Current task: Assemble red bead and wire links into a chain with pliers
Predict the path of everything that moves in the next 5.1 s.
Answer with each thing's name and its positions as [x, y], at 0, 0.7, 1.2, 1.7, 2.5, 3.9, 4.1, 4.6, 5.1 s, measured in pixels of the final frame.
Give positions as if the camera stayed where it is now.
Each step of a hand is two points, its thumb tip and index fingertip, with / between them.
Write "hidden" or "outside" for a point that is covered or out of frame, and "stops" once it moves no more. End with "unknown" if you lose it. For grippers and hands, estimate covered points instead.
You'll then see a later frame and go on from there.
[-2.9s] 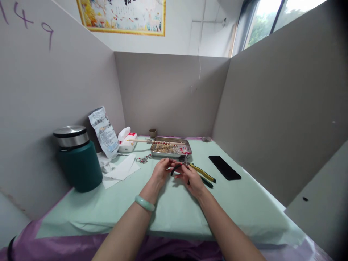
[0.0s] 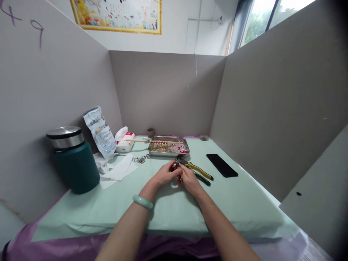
small bead and wire link: [176, 165] [176, 160] [177, 161] [175, 160] [173, 157] [172, 158] stops
left hand: [181, 170]/[180, 169] [178, 165]/[177, 159] [177, 164]/[177, 158] [178, 165]/[176, 159] [173, 159]/[172, 154] [173, 163]/[173, 155] stops
right hand: [179, 168]/[174, 172] [180, 168]/[176, 166] [180, 168]/[177, 162] [179, 168]/[176, 163] [178, 168]/[173, 171] stops

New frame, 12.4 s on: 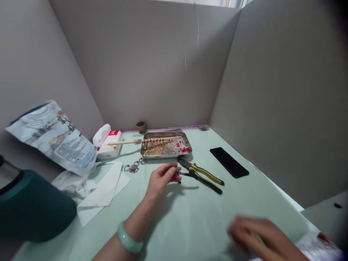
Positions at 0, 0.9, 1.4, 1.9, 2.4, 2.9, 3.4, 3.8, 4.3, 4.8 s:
small black-handled pliers: hidden [176, 184] [180, 194] [182, 188] [180, 185] [181, 179] [180, 180] [183, 179] [184, 182] [181, 184]
left hand: [176, 168]/[178, 165] [183, 179]/[182, 170] [175, 173]/[179, 180] [172, 170]/[178, 175] [177, 174]/[178, 168] [182, 178]/[179, 167] [181, 178]/[178, 164] [186, 181]/[184, 173] [186, 181]/[183, 179] [185, 176]/[182, 166]

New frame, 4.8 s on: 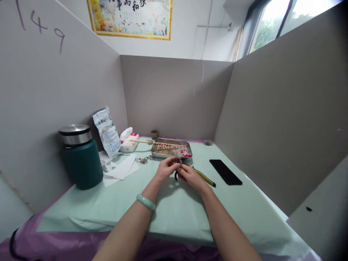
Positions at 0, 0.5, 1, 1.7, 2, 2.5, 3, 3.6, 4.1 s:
left hand: [181, 165]/[180, 160] [179, 167]/[180, 161] [178, 167]/[180, 162] [178, 169]/[181, 163] [179, 170]/[181, 162] [182, 177]/[178, 175] [181, 170]/[181, 164] [182, 171]/[183, 170] [178, 164]/[177, 166]

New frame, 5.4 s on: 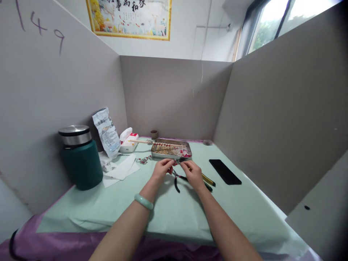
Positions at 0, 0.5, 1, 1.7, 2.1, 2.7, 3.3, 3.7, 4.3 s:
left hand: [175, 161]/[175, 163] [179, 165]/[179, 166] [177, 164]/[177, 160] [178, 166]/[177, 155] [176, 165]/[182, 156] [161, 152]/[179, 153] stops

